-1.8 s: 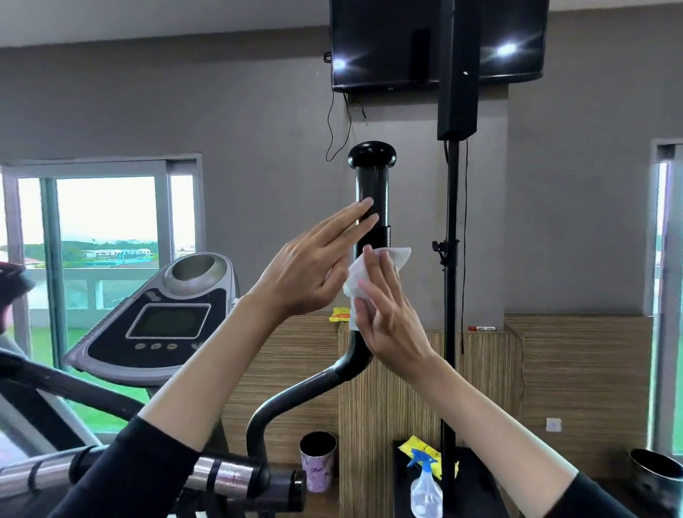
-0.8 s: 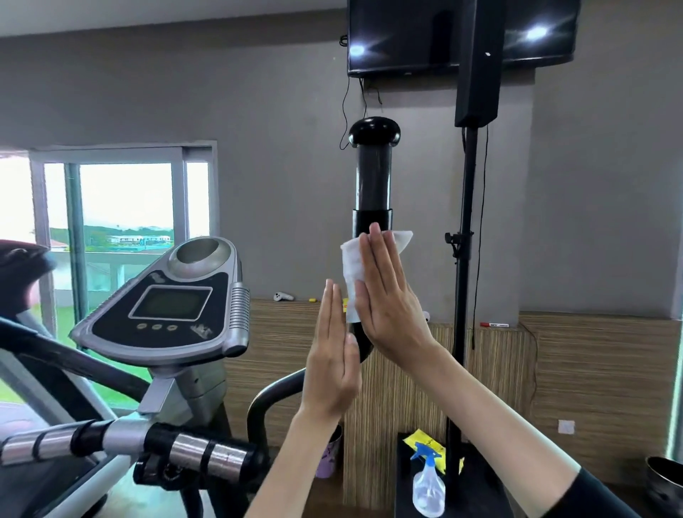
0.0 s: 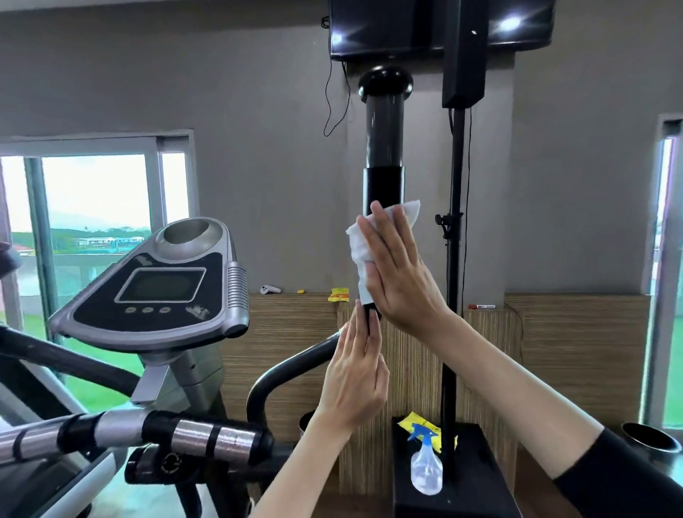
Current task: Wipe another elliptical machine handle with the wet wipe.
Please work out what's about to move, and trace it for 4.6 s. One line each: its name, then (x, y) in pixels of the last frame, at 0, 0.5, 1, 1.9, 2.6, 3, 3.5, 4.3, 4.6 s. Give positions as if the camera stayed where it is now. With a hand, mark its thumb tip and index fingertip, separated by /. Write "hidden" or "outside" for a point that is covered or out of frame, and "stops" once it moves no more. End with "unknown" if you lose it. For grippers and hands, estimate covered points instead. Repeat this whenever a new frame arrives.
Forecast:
white wet wipe: (377, 240) (379, 229) (377, 258) (369, 300) (357, 331) (363, 320) (340, 344) (322, 348) (327, 348)
left hand: (378, 355)/(369, 304) (367, 366)/(356, 318) (348, 369)/(337, 326) (338, 379)/(324, 340) (318, 387)/(305, 350) (310, 392)/(298, 357) (301, 398)/(287, 363) (277, 415)/(268, 375) (277, 416)/(267, 378)
right hand: (369, 255)/(366, 213) (371, 245)/(374, 197) (368, 270)/(361, 234) (358, 307)/(351, 288) (343, 345)/(331, 324) (349, 331)/(342, 314) (334, 360)/(315, 339) (328, 364)/(306, 341) (327, 361)/(309, 339)

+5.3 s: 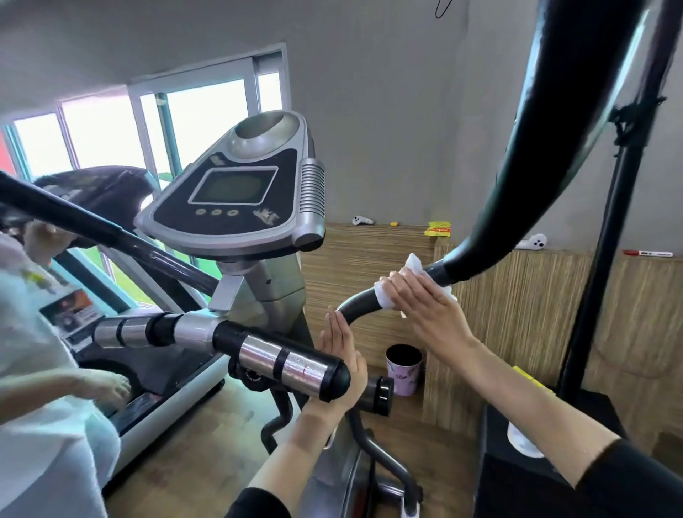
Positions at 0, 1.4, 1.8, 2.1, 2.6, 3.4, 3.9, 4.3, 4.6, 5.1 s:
white wet wipe: (411, 284) (346, 312) (342, 308) (344, 317) (352, 356) (352, 370) (359, 391) (372, 390) (371, 381) (371, 390)
left hand: (352, 353)/(341, 315) (340, 380)/(323, 348) (328, 393)/(312, 364) (331, 397)/(316, 367) (328, 402)/(317, 371) (328, 404)/(318, 372) (325, 410)/(320, 371) stops
right hand: (413, 304)/(387, 277) (339, 339)/(322, 317) (336, 333)/(324, 308) (333, 338)/(326, 319) (332, 373)/(322, 359) (335, 389)/(324, 373) (352, 407)/(340, 390) (370, 411)/(364, 383) (360, 393)/(361, 376) (372, 409)/(364, 379)

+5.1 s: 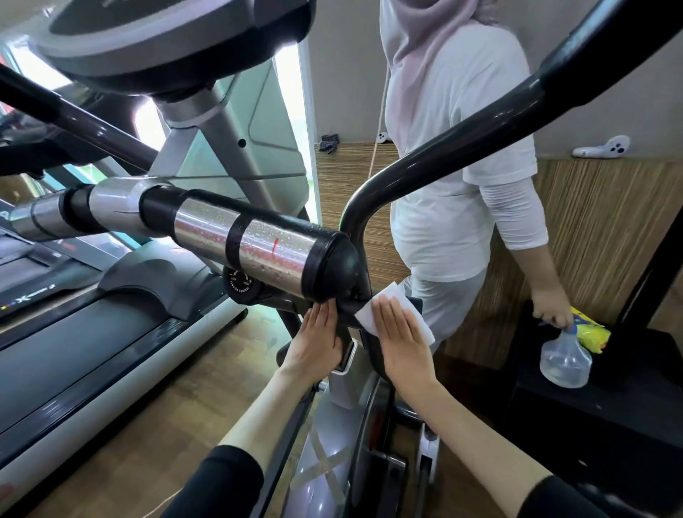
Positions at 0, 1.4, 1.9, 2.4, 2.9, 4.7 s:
white wet wipe: (394, 311) (361, 318) (394, 304) (386, 316) (351, 306) (356, 227)
left hand: (334, 331)/(328, 290) (319, 345)/(315, 297) (340, 335)/(330, 291) (325, 347)/(317, 302) (315, 353)/(312, 304) (348, 320)/(340, 285)
right hand: (395, 331)/(385, 298) (367, 336)/(349, 306) (373, 317)/(386, 291) (384, 339)/(374, 307) (329, 329)/(322, 298) (368, 213)/(349, 205)

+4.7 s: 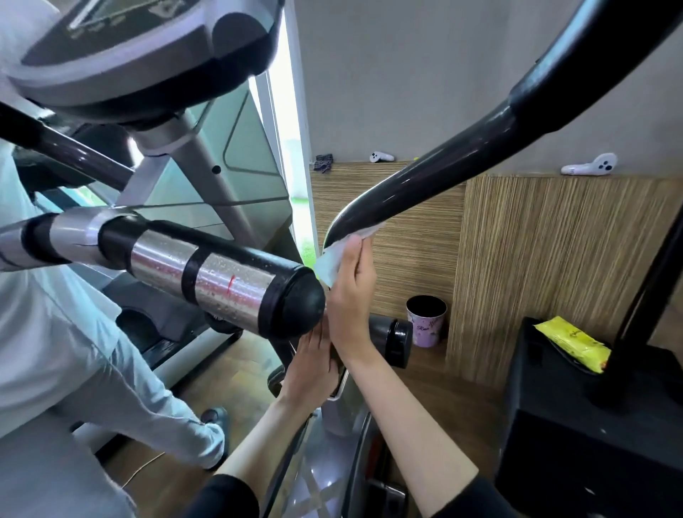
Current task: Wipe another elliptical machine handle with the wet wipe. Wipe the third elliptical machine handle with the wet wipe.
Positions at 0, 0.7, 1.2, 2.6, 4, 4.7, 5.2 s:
white wet wipe: (338, 252) (341, 285) (338, 288) (332, 331) (472, 367) outside outside
left hand: (336, 345)/(327, 309) (336, 347)/(327, 315) (334, 344)/(327, 314) (312, 367)/(309, 316) (409, 405)/(405, 342) (653, 400)/(677, 281) outside
right hand: (350, 238)/(331, 230) (342, 278)/(338, 266) (341, 281)/(337, 263) (341, 364)/(321, 332) (518, 463)/(490, 389) outside outside

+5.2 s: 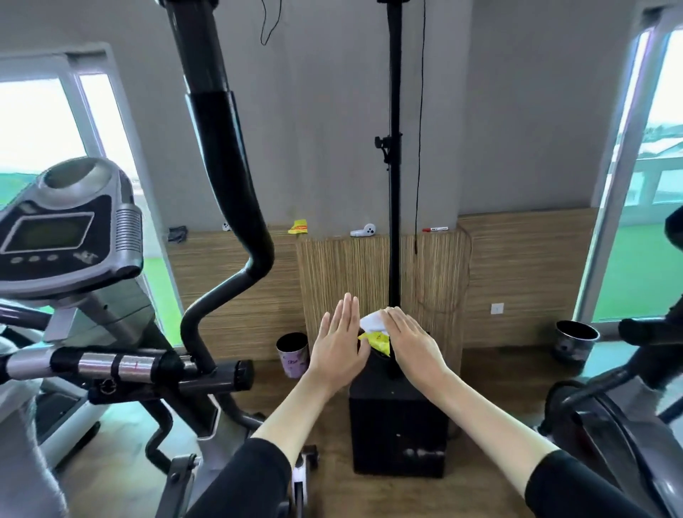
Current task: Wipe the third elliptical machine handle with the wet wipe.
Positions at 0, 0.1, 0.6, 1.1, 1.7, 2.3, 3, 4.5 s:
white wet wipe: (375, 323) (381, 320) (395, 302) (378, 268) (354, 245) (327, 228) (292, 179) (191, 28)
left hand: (361, 331)/(350, 293) (368, 327)/(356, 290) (383, 311)/(371, 277) (365, 282)/(355, 251) (351, 260)/(336, 234) (328, 248)/(306, 231) (300, 202)/(278, 165) (259, 115)/(258, 36)
right hand: (398, 365)/(391, 325) (405, 360)/(397, 321) (418, 338)/(408, 300) (397, 301)/(391, 266) (371, 279)/(364, 247) (337, 235)/(330, 214) (301, 188)/(287, 168) (196, 32)/(188, 31)

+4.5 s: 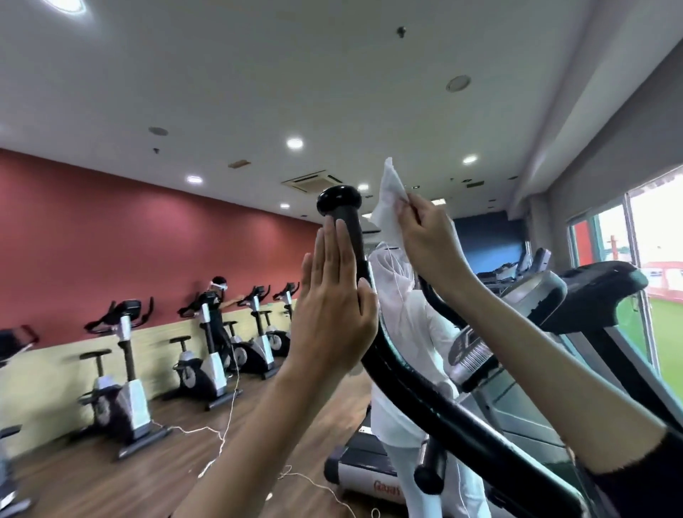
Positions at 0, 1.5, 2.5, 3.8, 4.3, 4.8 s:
white wet wipe: (390, 203) (339, 208) (323, 211) (335, 202) (350, 200) (357, 229)
left hand: (363, 281)/(336, 218) (366, 288)/(345, 231) (349, 285)/(345, 237) (341, 281)/(344, 234) (351, 275)/(361, 238) (347, 255)/(367, 245)
right hand: (402, 199)/(386, 208) (348, 213)/(339, 182) (330, 201)/(314, 191) (343, 213)/(335, 177) (372, 230)/(338, 188) (362, 265)/(368, 209)

